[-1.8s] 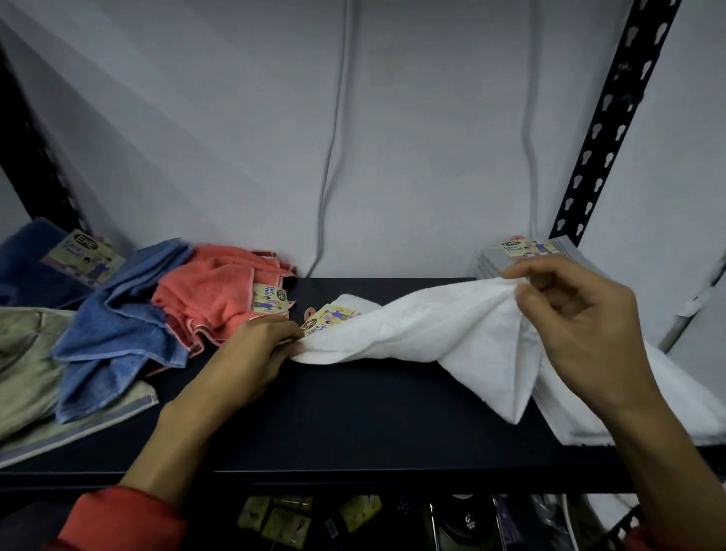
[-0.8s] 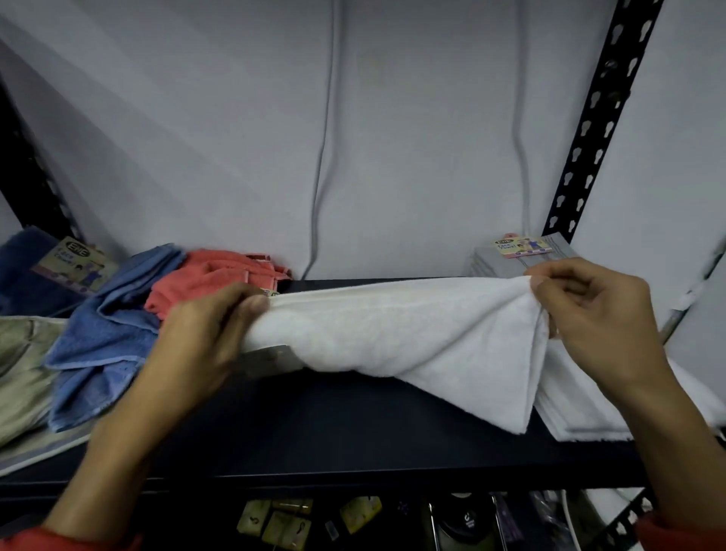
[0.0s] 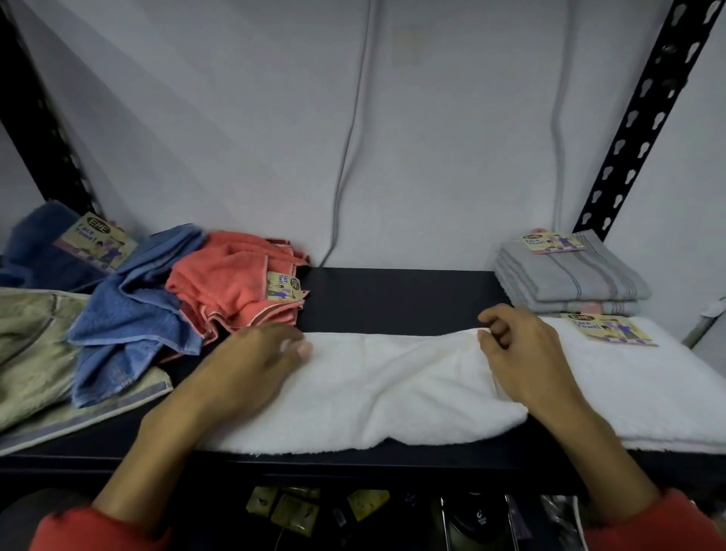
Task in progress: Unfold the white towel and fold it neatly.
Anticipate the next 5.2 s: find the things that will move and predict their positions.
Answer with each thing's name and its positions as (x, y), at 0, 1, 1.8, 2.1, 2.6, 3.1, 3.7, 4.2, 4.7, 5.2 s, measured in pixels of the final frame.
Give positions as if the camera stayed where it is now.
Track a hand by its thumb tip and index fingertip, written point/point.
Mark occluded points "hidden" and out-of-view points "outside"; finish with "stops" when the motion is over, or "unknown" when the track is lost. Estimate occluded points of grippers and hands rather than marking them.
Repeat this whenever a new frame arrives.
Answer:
white face towel: (369, 389) (361, 387) (387, 384) (367, 380) (355, 379) (409, 372) (381, 393) (418, 361) (414, 374) (411, 370)
left hand: (309, 345)/(302, 333) (322, 355)/(332, 330) (375, 361)/(366, 324) (301, 344)/(297, 324) (290, 353)/(290, 318) (289, 355)/(290, 319) (309, 366)/(301, 333) (360, 317)/(352, 293) (396, 320)/(386, 287) (446, 512)/(451, 443)
right hand: (484, 331)/(480, 319) (434, 380)/(428, 339) (443, 368)/(442, 328) (443, 341)/(439, 314) (369, 359)/(371, 322) (306, 356)/(306, 319) (462, 359)/(462, 325) (492, 376)/(480, 352) (485, 398)/(479, 417) (517, 432)/(500, 422)

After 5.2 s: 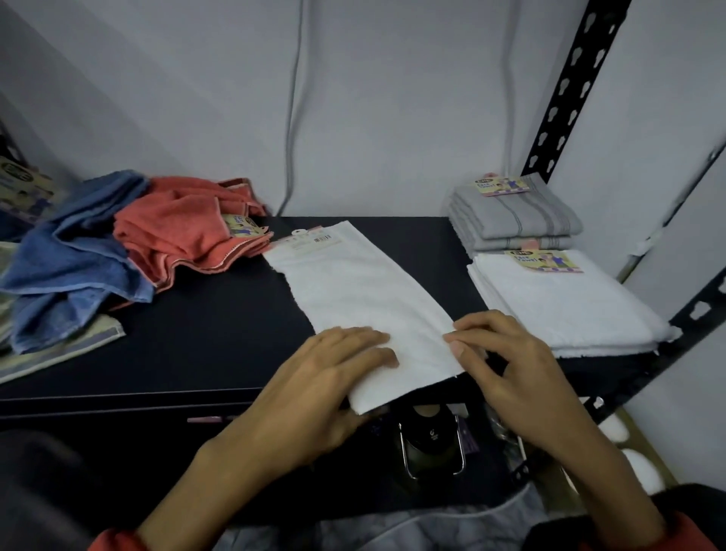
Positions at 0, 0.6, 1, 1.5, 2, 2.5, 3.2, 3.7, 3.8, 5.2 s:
white face towel: (361, 301) (358, 315) (340, 287) (341, 296) (340, 292) (340, 290) (341, 292) (340, 295) (341, 296) (324, 295)
left hand: (390, 416)/(398, 361) (329, 300)/(344, 295) (286, 235)/(281, 235) (289, 246)/(291, 247) (289, 244)/(282, 249) (288, 245)/(282, 249) (292, 239)/(275, 245) (290, 249)/(285, 249) (288, 247)/(285, 250) (315, 256)/(319, 252)
right hand: (456, 349)/(442, 342) (461, 339)/(447, 322) (394, 231)/(399, 250) (363, 237)/(365, 248) (366, 236)/(364, 246) (365, 234)/(361, 241) (366, 241)/(361, 246) (368, 240)/(364, 247) (367, 242)/(364, 247) (324, 260)/(322, 241)

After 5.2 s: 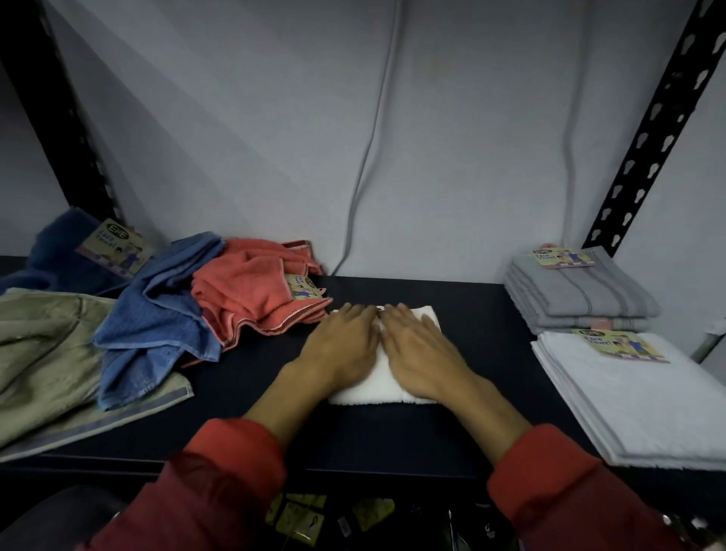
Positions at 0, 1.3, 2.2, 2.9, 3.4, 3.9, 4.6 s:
white face towel: (380, 364) (429, 334) (399, 390) (411, 393) (401, 395) (408, 392) (413, 403)
left hand: (374, 323)/(376, 317) (413, 313)/(417, 315) (346, 378)/(326, 355) (372, 340)/(373, 327) (379, 336)/(384, 325) (367, 372)/(357, 330) (396, 387)/(340, 337)
right hand: (384, 329)/(380, 307) (464, 370)/(454, 329) (427, 347)/(428, 330) (420, 336)/(403, 319) (418, 333)/(407, 333) (453, 381)/(455, 341) (441, 402)/(461, 353)

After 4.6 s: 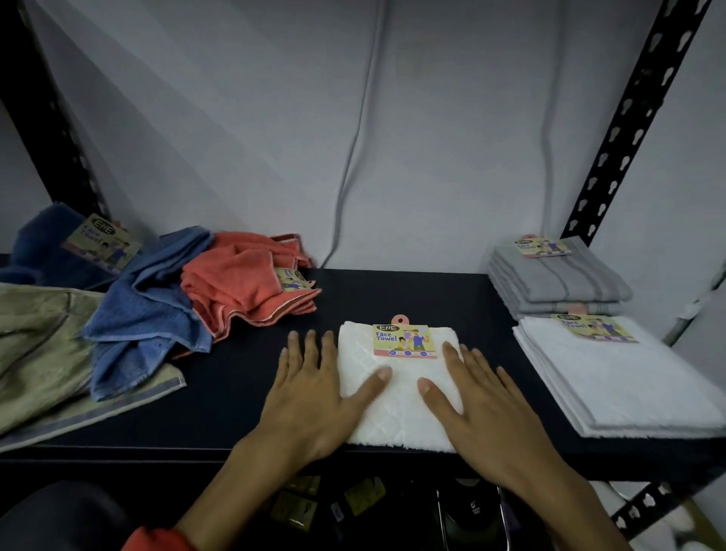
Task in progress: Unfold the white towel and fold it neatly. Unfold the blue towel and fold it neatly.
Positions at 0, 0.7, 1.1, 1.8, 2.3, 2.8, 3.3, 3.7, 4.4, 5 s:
white face towel: (400, 386) (408, 374) (474, 320) (637, 360) (621, 362) (613, 377) (615, 353) stops
light blue towel: (144, 310) (144, 310) (144, 310) (144, 310) (144, 310) (144, 310) (144, 310) (144, 310) (144, 310) (152, 291)
left hand: (384, 370)/(330, 326) (374, 309)/(365, 307) (430, 260)/(428, 251) (562, 325)/(553, 322) (550, 319)/(536, 303) (593, 344)/(557, 310) (542, 366)/(510, 331) (416, 364)/(407, 328) (203, 325)/(182, 285) (145, 322)/(139, 303)
right hand: (427, 383)/(445, 338) (458, 326)/(464, 327) (538, 306)/(523, 295) (679, 316)/(674, 307) (674, 341)/(670, 326) (605, 338)/(598, 310) (613, 333)/(608, 308) (495, 339)/(496, 315) (271, 346)/(274, 313) (191, 320)/(190, 284)

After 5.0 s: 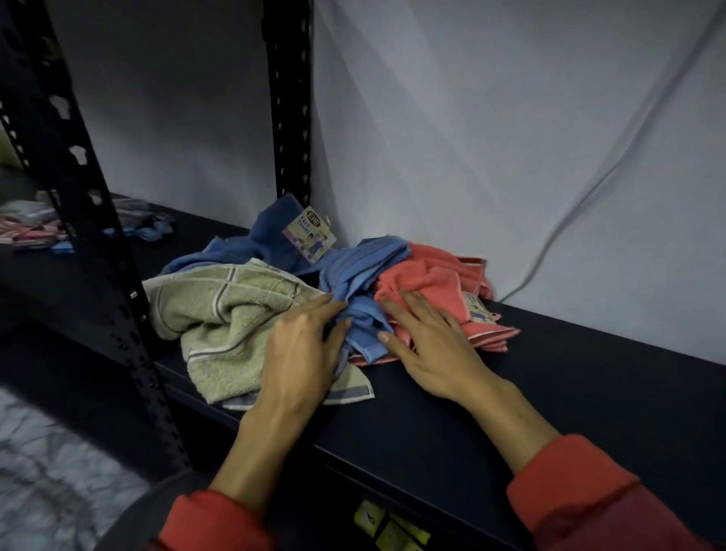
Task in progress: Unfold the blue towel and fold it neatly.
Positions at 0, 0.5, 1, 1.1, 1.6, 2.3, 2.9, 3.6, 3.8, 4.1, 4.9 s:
light blue towel: (357, 293) (394, 300) (701, 453) outside (713, 507) outside (721, 462) (589, 365) (590, 385) (593, 396) (712, 474)
coral red towel: (437, 290) (440, 310) (428, 302) (428, 302) (416, 282) outside stops
left hand: (346, 322)/(343, 301) (390, 248)/(389, 233) (660, 304)/(647, 273) (616, 325)/(589, 294) (444, 320)/(429, 290) (710, 371)/(716, 362) (567, 295)/(555, 282) (428, 171)/(441, 176) (440, 169)/(439, 180) (477, 225)/(467, 246) outside
right hand: (383, 331)/(384, 292) (452, 273)/(444, 249) outside outside (683, 427)/(704, 438) outside outside outside outside outside outside

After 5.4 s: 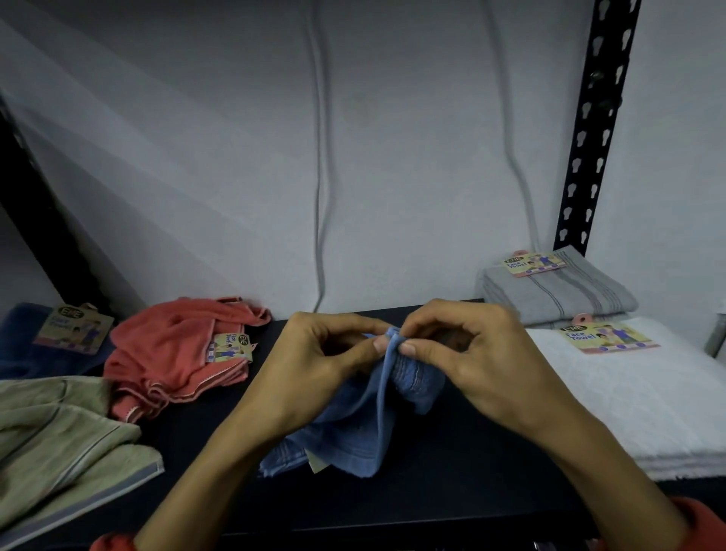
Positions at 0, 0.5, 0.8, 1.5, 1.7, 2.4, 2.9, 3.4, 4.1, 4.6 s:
light blue towel: (361, 409) (336, 396) (339, 415) (340, 397) (327, 385) (319, 307) (286, 339) (276, 363) (312, 394) (306, 376)
left hand: (386, 342)/(399, 329) (328, 330)/(335, 323) (272, 354)/(278, 341) (247, 345)/(255, 331) (224, 317)/(225, 311) (230, 195)/(226, 189) (203, 251)/(211, 243) (176, 324)/(161, 299) (327, 329)/(315, 317) (273, 296)/(257, 293)
right hand: (403, 347)/(399, 342) (404, 364)/(439, 394) (423, 400)/(436, 403) (486, 339)/(486, 342) (465, 352)/(449, 363) (431, 298)/(445, 310) (366, 391)/(347, 378) (363, 426)/(347, 428) (370, 410)/(360, 411) (318, 425)/(318, 411)

